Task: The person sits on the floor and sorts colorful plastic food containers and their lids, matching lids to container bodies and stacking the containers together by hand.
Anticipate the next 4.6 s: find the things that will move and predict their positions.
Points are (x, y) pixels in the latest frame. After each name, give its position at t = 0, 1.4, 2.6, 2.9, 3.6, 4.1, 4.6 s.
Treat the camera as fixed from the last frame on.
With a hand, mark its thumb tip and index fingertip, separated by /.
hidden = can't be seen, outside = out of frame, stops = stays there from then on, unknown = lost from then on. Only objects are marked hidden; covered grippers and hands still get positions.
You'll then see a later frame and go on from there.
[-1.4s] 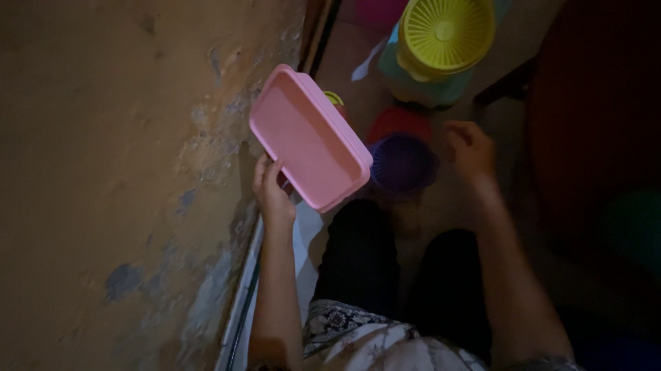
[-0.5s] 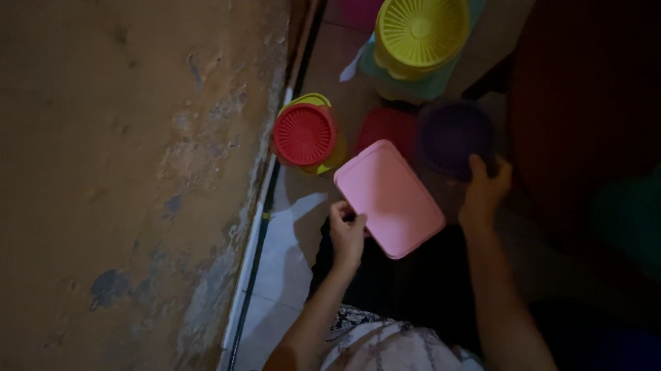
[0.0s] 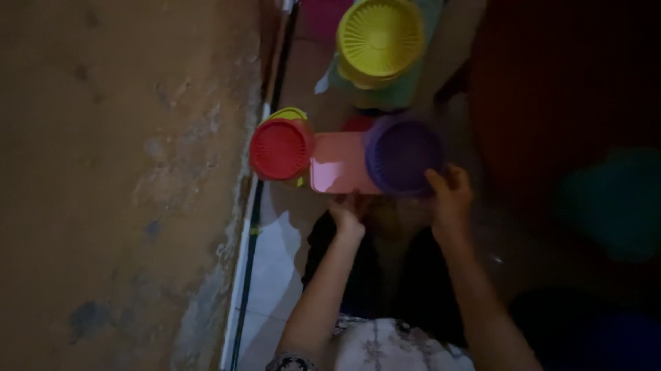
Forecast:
purple round container: (405, 157) outside (660, 185) stops
yellow round container: (380, 40) (380, 40) (380, 40) (380, 40) (375, 41) (384, 71) (470, 121)
left hand: (334, 192)/(342, 188) (624, 161)/(596, 140) (640, 181)/(626, 163) (500, 169)/(495, 157) (359, 69)/(333, 69) (363, 92)/(341, 69) (441, 137)/(423, 94)
right hand: (430, 172)/(443, 161) outside outside (516, 167)/(513, 154) (399, 72)/(419, 55) (425, 78)/(435, 68) (552, 145)/(548, 121)

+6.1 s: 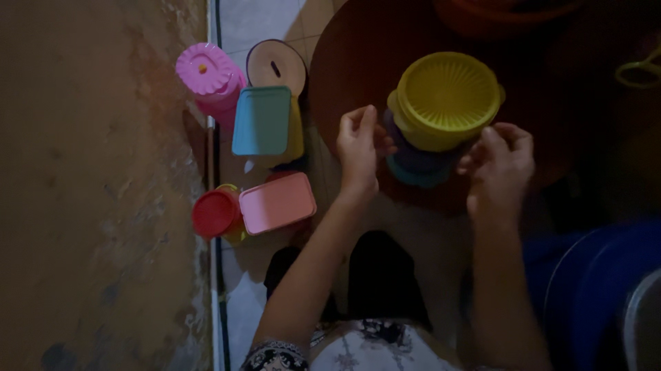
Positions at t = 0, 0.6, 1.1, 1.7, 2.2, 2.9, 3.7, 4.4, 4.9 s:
red round container: (217, 213) (217, 213) (217, 213) (217, 213) (219, 220) (222, 200) (451, 76) (462, 68) (445, 78)
left hand: (372, 108)/(375, 109) (323, 154)/(329, 152) (226, 228)/(229, 225) (229, 232)/(229, 228) (215, 236)/(208, 242) (184, 222)/(190, 211) (376, 70)/(386, 58) (397, 57)/(419, 55) (366, 93)/(378, 77)
right hand: (490, 128)/(496, 123) (350, 147)/(343, 143) (236, 220)/(236, 220) (232, 227)/(228, 225) (246, 216)/(247, 203) (244, 170)/(247, 159) (531, 78)/(528, 58) (547, 66)/(544, 50) (530, 115)/(517, 101)

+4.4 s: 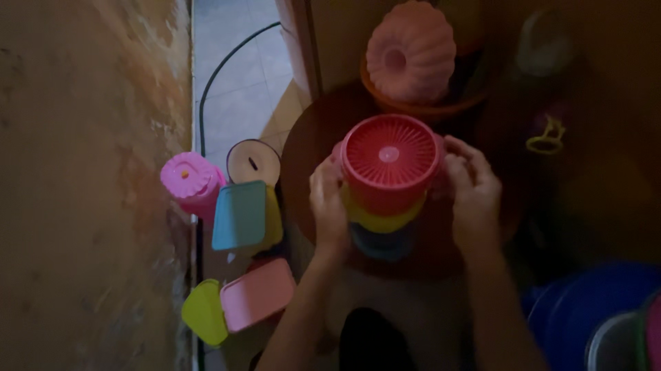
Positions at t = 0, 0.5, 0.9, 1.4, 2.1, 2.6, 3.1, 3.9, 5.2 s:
purple round container: (380, 235) (380, 235) (380, 235) (395, 237) (432, 198) (442, 177) (451, 174) (459, 173) hidden
yellow round container: (382, 214) (382, 214) (382, 214) (394, 211) (446, 168) (460, 151) (469, 147) (479, 144) hidden
red round container: (389, 160) (384, 163) (384, 163) (412, 158) (472, 117) (492, 99) (503, 97) (515, 92) hidden
teal round container: (380, 249) (380, 249) (380, 249) (394, 248) (429, 216) (440, 197) (447, 193) (453, 193) hidden
left hand: (326, 164)/(348, 156) (314, 188)/(326, 170) (321, 217)/(327, 209) (358, 214)/(372, 213) (403, 181)/(411, 181) (416, 165)/(419, 170) (421, 162)/(424, 166) (428, 187)/(431, 188) (260, 325)/(259, 318)
right hand: (451, 156)/(448, 141) (456, 192)/(446, 178) (429, 224)/(428, 214) (427, 241)/(425, 236) (465, 214)/(464, 211) (472, 197)/(471, 193) (476, 191)/(479, 187) (460, 208)/(471, 205) (266, 311)/(264, 314)

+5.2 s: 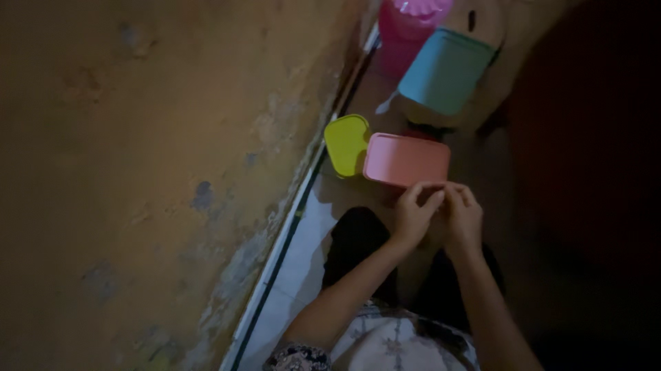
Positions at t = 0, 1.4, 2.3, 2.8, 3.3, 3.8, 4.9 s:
pink rectangular lidded box: (406, 161) (400, 168) (405, 167) (424, 90) (444, 79) (438, 72) (438, 72)
left hand: (441, 193)/(439, 187) (363, 176)/(358, 174) (350, 166)/(354, 164) (378, 124)/(378, 127) (394, 107)/(399, 107) (385, 119)/(386, 117) (338, 169)/(329, 165)
right hand: (450, 187)/(441, 187) (429, 184)/(437, 178) (429, 194)/(437, 189) (424, 144)/(430, 139) (430, 110)/(429, 109) (396, 125)/(397, 121) (372, 167)/(379, 156)

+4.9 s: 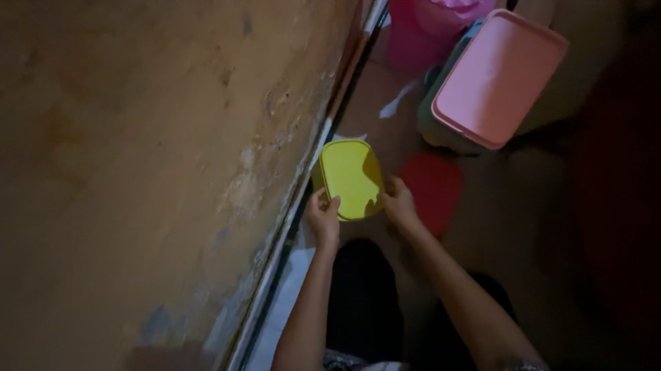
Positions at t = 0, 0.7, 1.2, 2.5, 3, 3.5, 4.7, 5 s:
lime-green rectangular container: (351, 179) (454, 238) (431, 245) (404, 271) (392, 235) (405, 240) outside outside
brown wiping cloth: hidden hidden hidden (433, 246) (421, 277) hidden hidden hidden
left hand: (337, 198)/(326, 191) (398, 251)/(387, 224) (390, 272)/(381, 228) (372, 296)/(344, 245) (357, 268)/(329, 228) (365, 272)/(364, 227) outside outside
right hand: (381, 193)/(390, 176) (489, 269)/(487, 245) (496, 270)/(478, 250) (399, 282)/(401, 278) (391, 334)/(396, 327) (448, 287)/(448, 274) outside outside

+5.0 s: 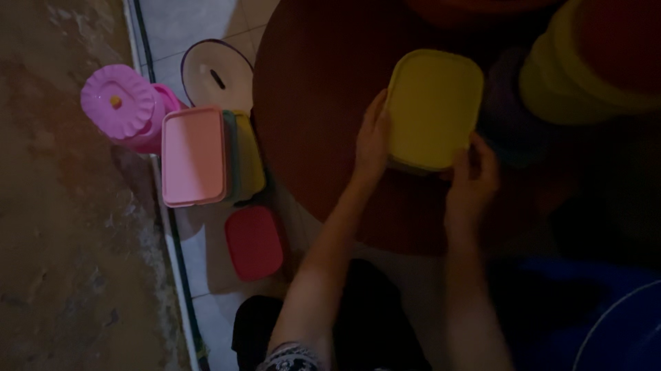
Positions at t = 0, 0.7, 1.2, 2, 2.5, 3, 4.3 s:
lime-green rectangular container: (434, 110) (406, 141) stops
red rectangular container: (254, 242) (254, 242) (254, 242) (265, 253) (252, 275) (319, 234) (449, 80)
left hand: (384, 108)/(384, 92) (344, 210)/(343, 200) (262, 249)/(261, 242) (252, 269)/(249, 266) (240, 283)/(237, 271) (277, 228)/(275, 209) (392, 75)/(387, 64)
right hand: (462, 150)/(470, 136) (353, 199)/(352, 192) (271, 242)/(271, 237) (301, 245)/(307, 237) (301, 254)/(304, 243) (381, 249)/(395, 204) (449, 160)/(461, 140)

